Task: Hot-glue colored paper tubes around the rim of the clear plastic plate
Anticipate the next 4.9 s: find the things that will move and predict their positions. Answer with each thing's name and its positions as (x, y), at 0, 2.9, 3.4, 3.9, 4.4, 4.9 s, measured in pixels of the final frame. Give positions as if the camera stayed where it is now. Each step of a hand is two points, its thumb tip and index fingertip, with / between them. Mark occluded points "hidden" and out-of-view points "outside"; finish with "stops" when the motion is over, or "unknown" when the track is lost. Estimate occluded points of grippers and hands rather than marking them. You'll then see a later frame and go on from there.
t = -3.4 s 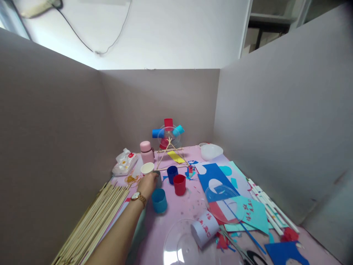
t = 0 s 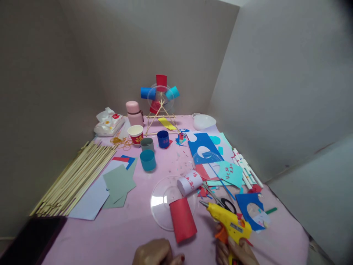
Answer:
red paper tube: (183, 219) (205, 217) (201, 216) (196, 221) (199, 220) (210, 211)
yellow hot glue gun: hidden (229, 226) (233, 230) (244, 243) (236, 234) (240, 222)

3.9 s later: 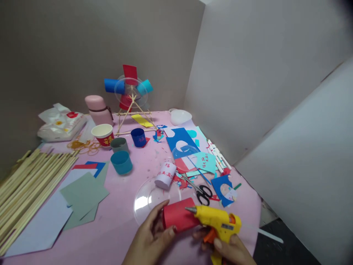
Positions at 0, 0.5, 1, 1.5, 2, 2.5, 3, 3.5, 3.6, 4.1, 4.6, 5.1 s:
red paper tube: (179, 216) (182, 213) (191, 202) (192, 202) (191, 199) (186, 189) stops
yellow hot glue gun: (218, 222) (212, 217) (215, 206) (208, 202) (206, 199) (197, 183) (196, 181) (195, 180) (195, 180) (194, 178) (197, 178) (200, 179)
clear plastic plate: (156, 204) (156, 204) (155, 207) (157, 206) (156, 202) (149, 192) stops
white paper tube with red writing: (166, 175) (166, 175) (165, 177) (166, 178) (166, 175) (157, 167) stops
left hand: (172, 226)/(171, 203) (178, 226)/(170, 195) (162, 222)/(163, 206) (171, 232)/(171, 217) (164, 227)/(167, 217) (162, 213)/(163, 202) stops
right hand: (215, 241)/(200, 228) (206, 235)/(197, 223) (207, 215)/(205, 202) (199, 210)/(201, 198) (197, 206)/(199, 195) (189, 190)/(191, 180) (188, 189)/(189, 179) (187, 187)/(188, 177) (187, 187)/(188, 179) (187, 187)/(187, 182) (188, 187)/(188, 181) (192, 188)/(191, 183)

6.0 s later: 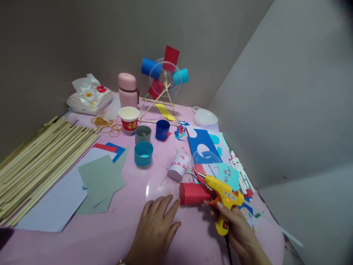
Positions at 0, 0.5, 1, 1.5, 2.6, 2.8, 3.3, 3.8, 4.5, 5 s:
red paper tube: (194, 194) (196, 191) (198, 188) (197, 190) (199, 197) (199, 195) (197, 191) (197, 192) (196, 189) (196, 189)
yellow hot glue gun: (225, 195) (224, 192) (228, 194) (226, 194) (231, 203) (230, 201) (226, 198) (231, 199) (224, 194) (229, 195)
left hand: (175, 217)/(180, 202) (180, 201)/(180, 199) (183, 200)/(183, 200) (184, 204)/(184, 205) (188, 211)/(189, 206) (186, 209)/(190, 204) (184, 204)/(188, 200) (184, 206)/(184, 208) stops
right hand: (216, 202)/(213, 192) (217, 196)/(212, 188) (221, 199)/(215, 191) (219, 200)/(215, 189) (224, 211)/(220, 200) (223, 209)/(221, 198) (219, 204)/(218, 194) (222, 206)/(217, 197) (216, 200)/(213, 191) (219, 201)/(214, 193)

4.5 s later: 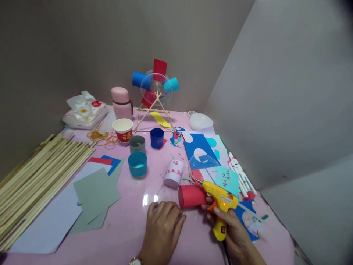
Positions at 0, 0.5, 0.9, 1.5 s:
red paper tube: (192, 197) (192, 197) (193, 197) (197, 214)
yellow hot glue gun: (222, 200) (226, 201) (225, 202) (234, 217)
left hand: (180, 215)/(183, 219) (180, 216)/(182, 220) (178, 214)/(180, 211) (188, 234)/(182, 200)
right hand: (213, 207)/(210, 197) (217, 208)/(212, 199) (215, 210)/(210, 200) (226, 228)/(225, 215)

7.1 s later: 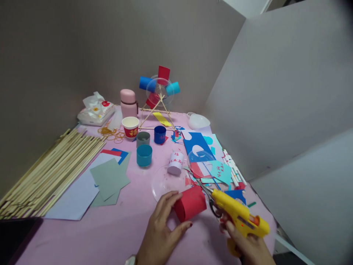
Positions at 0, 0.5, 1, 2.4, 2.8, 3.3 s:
red paper tube: (190, 204) (196, 208) stops
yellow hot glue gun: (240, 216) (228, 207) stops
left hand: (186, 219)/(182, 195) (180, 215)/(185, 199) (182, 215)/(186, 198) (186, 220)/(186, 199) (183, 216)/(186, 199) (182, 215)/(186, 199)
right hand: (224, 222)/(220, 219) (216, 211)/(212, 206) (215, 212)/(210, 205) (218, 210)/(213, 204) stops

